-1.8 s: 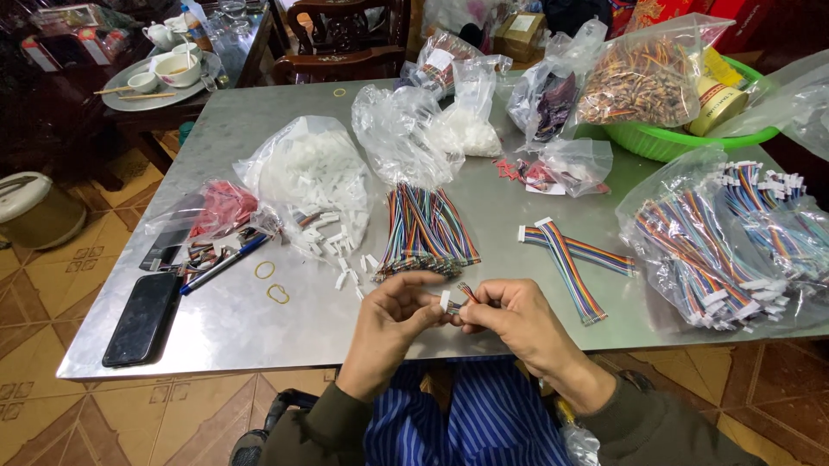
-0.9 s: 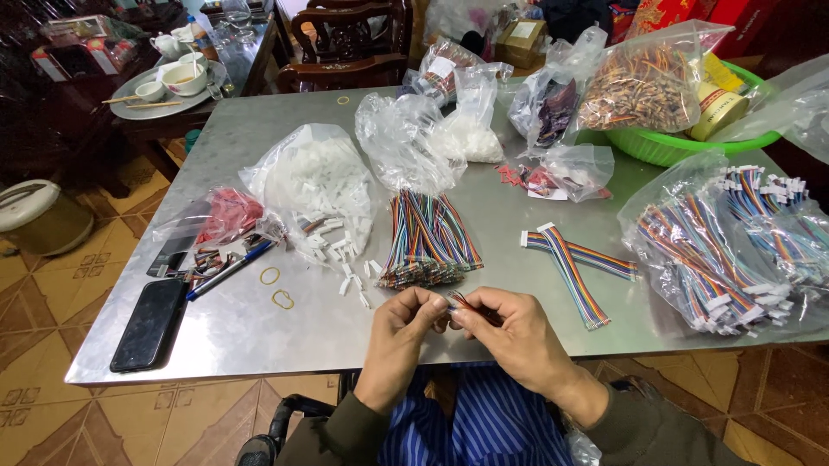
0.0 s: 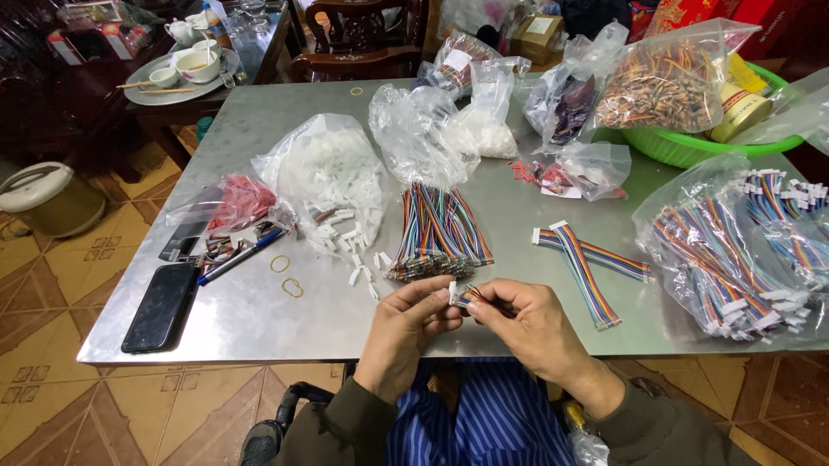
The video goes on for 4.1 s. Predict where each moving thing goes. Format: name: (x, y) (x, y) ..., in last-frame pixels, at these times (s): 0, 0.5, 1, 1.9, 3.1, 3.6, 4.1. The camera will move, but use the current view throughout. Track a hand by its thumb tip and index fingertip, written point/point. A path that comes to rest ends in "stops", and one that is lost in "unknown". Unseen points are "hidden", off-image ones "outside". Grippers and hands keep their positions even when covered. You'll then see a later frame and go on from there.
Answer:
left hand: (447, 294)/(453, 281) (450, 296)/(455, 284) (458, 305)/(461, 287) (457, 304)/(460, 292) (453, 307)/(457, 290) (455, 306)/(459, 293) (457, 312)/(463, 300)
right hand: (468, 306)/(464, 314) (471, 304)/(478, 320) (474, 307)/(481, 325) (472, 304)/(469, 317) (468, 307)/(468, 313) (468, 311)/(471, 316) (468, 315)/(478, 321)

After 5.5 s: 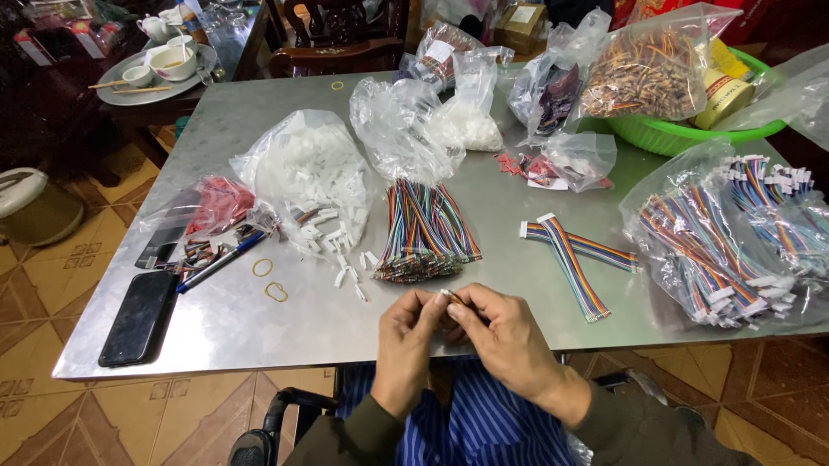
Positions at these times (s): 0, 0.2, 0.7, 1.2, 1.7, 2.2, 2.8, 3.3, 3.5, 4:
rainbow ribbon cable with white connector: (457, 302) (453, 302) (461, 266) (478, 285) (475, 351) (469, 366) (472, 360) (475, 365) (462, 349) (482, 342)
left hand: (442, 296)/(443, 314) (438, 295)/(438, 314) (474, 329)/(472, 338) (484, 350)/(472, 355) (456, 308)/(428, 255) (452, 309)/(447, 313) (452, 304)/(448, 307) (452, 303)/(449, 311) (444, 299)/(438, 311) (438, 311)/(437, 306)
right hand: (450, 310)/(449, 320) (444, 310)/(455, 326) (459, 296)/(457, 298) (480, 277)/(480, 276) (456, 304)/(459, 313) (445, 326)/(460, 335) (449, 316)/(459, 328) (449, 321)/(461, 331) (451, 312)/(458, 325) (466, 289)/(464, 299)

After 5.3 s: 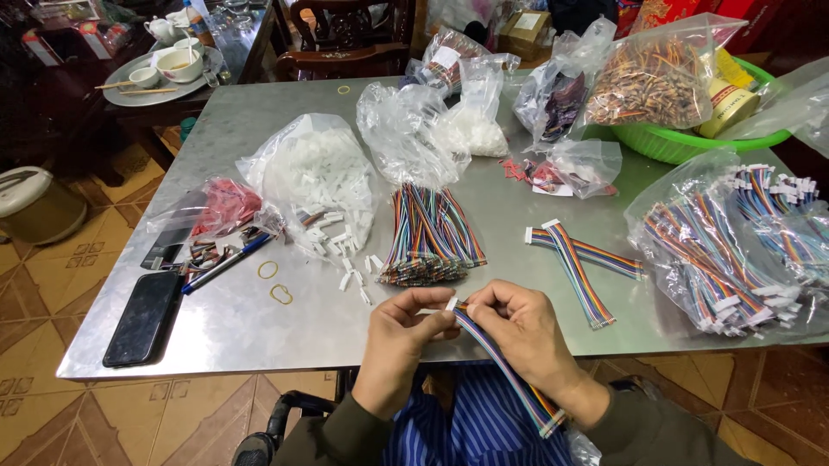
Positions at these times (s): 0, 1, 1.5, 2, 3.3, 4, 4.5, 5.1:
rainbow ribbon cable with white connector: (505, 366) (466, 318) (465, 320) (460, 316) (475, 358) (475, 365) (483, 364) (493, 359)
right hand: (472, 307)/(469, 321) (465, 304)/(462, 307) (460, 310)/(459, 319) (460, 310)/(465, 323) (457, 315)/(460, 326) (454, 326)/(463, 333) (457, 322)/(468, 330) (459, 314)/(466, 323)

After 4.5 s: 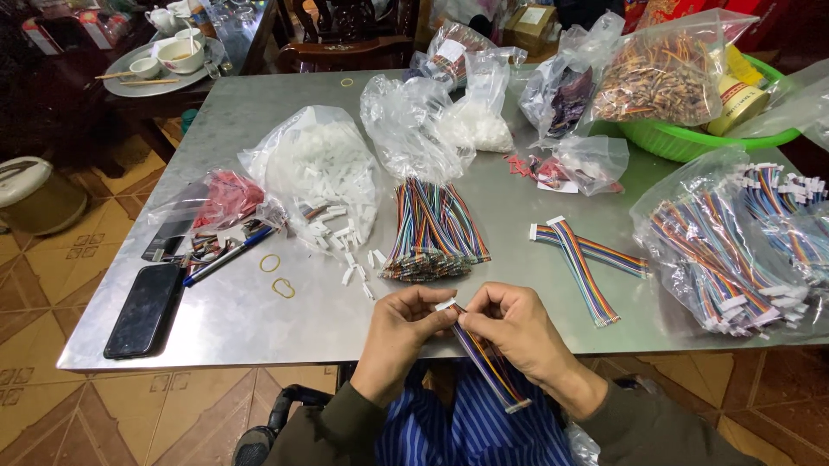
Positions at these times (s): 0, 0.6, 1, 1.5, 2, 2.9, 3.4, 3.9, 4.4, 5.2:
rainbow ribbon cable with white connector: (486, 359) (496, 354) (492, 350) hidden hidden (573, 278) stops
rainbow ribbon cable: hidden hidden hidden hidden (490, 217) (471, 270) (475, 272) (494, 275) (499, 277) (482, 343)
left hand: (457, 313)/(455, 297) (454, 310)/(455, 301) (445, 302)/(446, 293) (450, 300)/(450, 293) (449, 301)/(451, 298) (468, 312)/(462, 327) (467, 314)/(465, 326) (475, 327)/(471, 340) (480, 332)/(471, 346) (474, 318)/(466, 309)
right hand: (459, 317)/(471, 325) (462, 309)/(469, 318) (453, 317)/(451, 321) (506, 242)/(508, 235) (485, 237)/(496, 248) (471, 305)/(475, 319) (471, 305)/(478, 316) (465, 311)/(476, 324) (472, 302)/(483, 308) (465, 322)/(490, 336)

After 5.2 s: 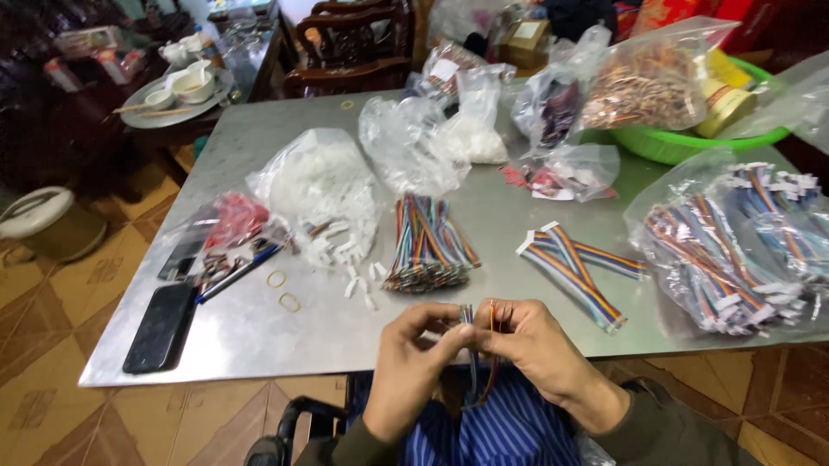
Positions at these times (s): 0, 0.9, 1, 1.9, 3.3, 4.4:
rainbow ribbon cable: (479, 352) (482, 323) (476, 321) (491, 300) (483, 310) (467, 312)
small white connector housing: (351, 287) (351, 287) (351, 287) hidden (449, 304) (449, 306)
left hand: (470, 328)/(463, 319) (453, 318)/(451, 327) (450, 316)/(448, 324) (389, 289)/(387, 289) (445, 300)/(453, 289) (449, 310)/(450, 296)
right hand: (461, 332)/(486, 345) (463, 332)/(474, 341) (456, 328)/(469, 340) (476, 305)/(487, 322) (468, 314)/(463, 316) (468, 313)/(464, 309)

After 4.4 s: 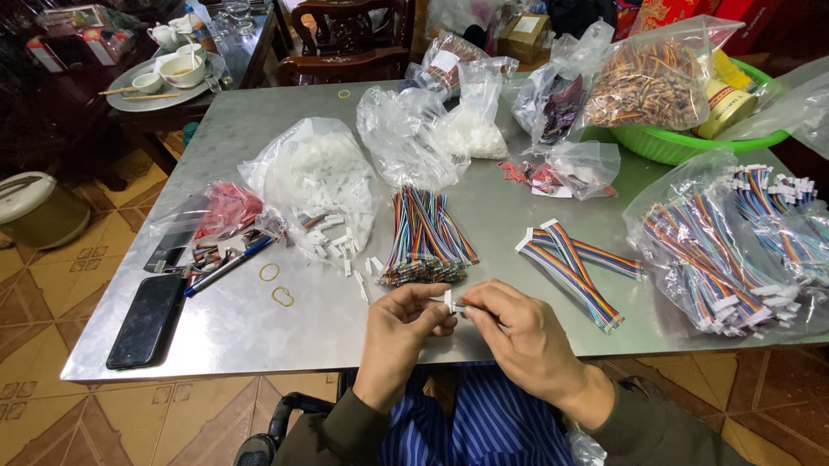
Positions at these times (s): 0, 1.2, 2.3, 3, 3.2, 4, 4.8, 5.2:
rainbow ribbon cable: (466, 308) (470, 307) (466, 313) (473, 322) (490, 347) (467, 317) (463, 278) (476, 290)
small white connector housing: (448, 302) (456, 307) (453, 304) (455, 301) (453, 300) (452, 299) (457, 214) (472, 225)
left hand: (447, 306)/(448, 291) (452, 312)/(457, 296) (451, 305)/(456, 320) (447, 300)/(442, 324) (446, 298)/(441, 324) (444, 297)/(441, 319) (471, 338)/(469, 357) (485, 353)/(483, 366)
right hand: (468, 309)/(464, 305) (465, 312)/(463, 322) (460, 319)/(470, 335) (454, 322)/(466, 333) (453, 322)/(456, 332) (452, 319)/(457, 332) (456, 329)/(464, 336) (474, 308)/(481, 313)

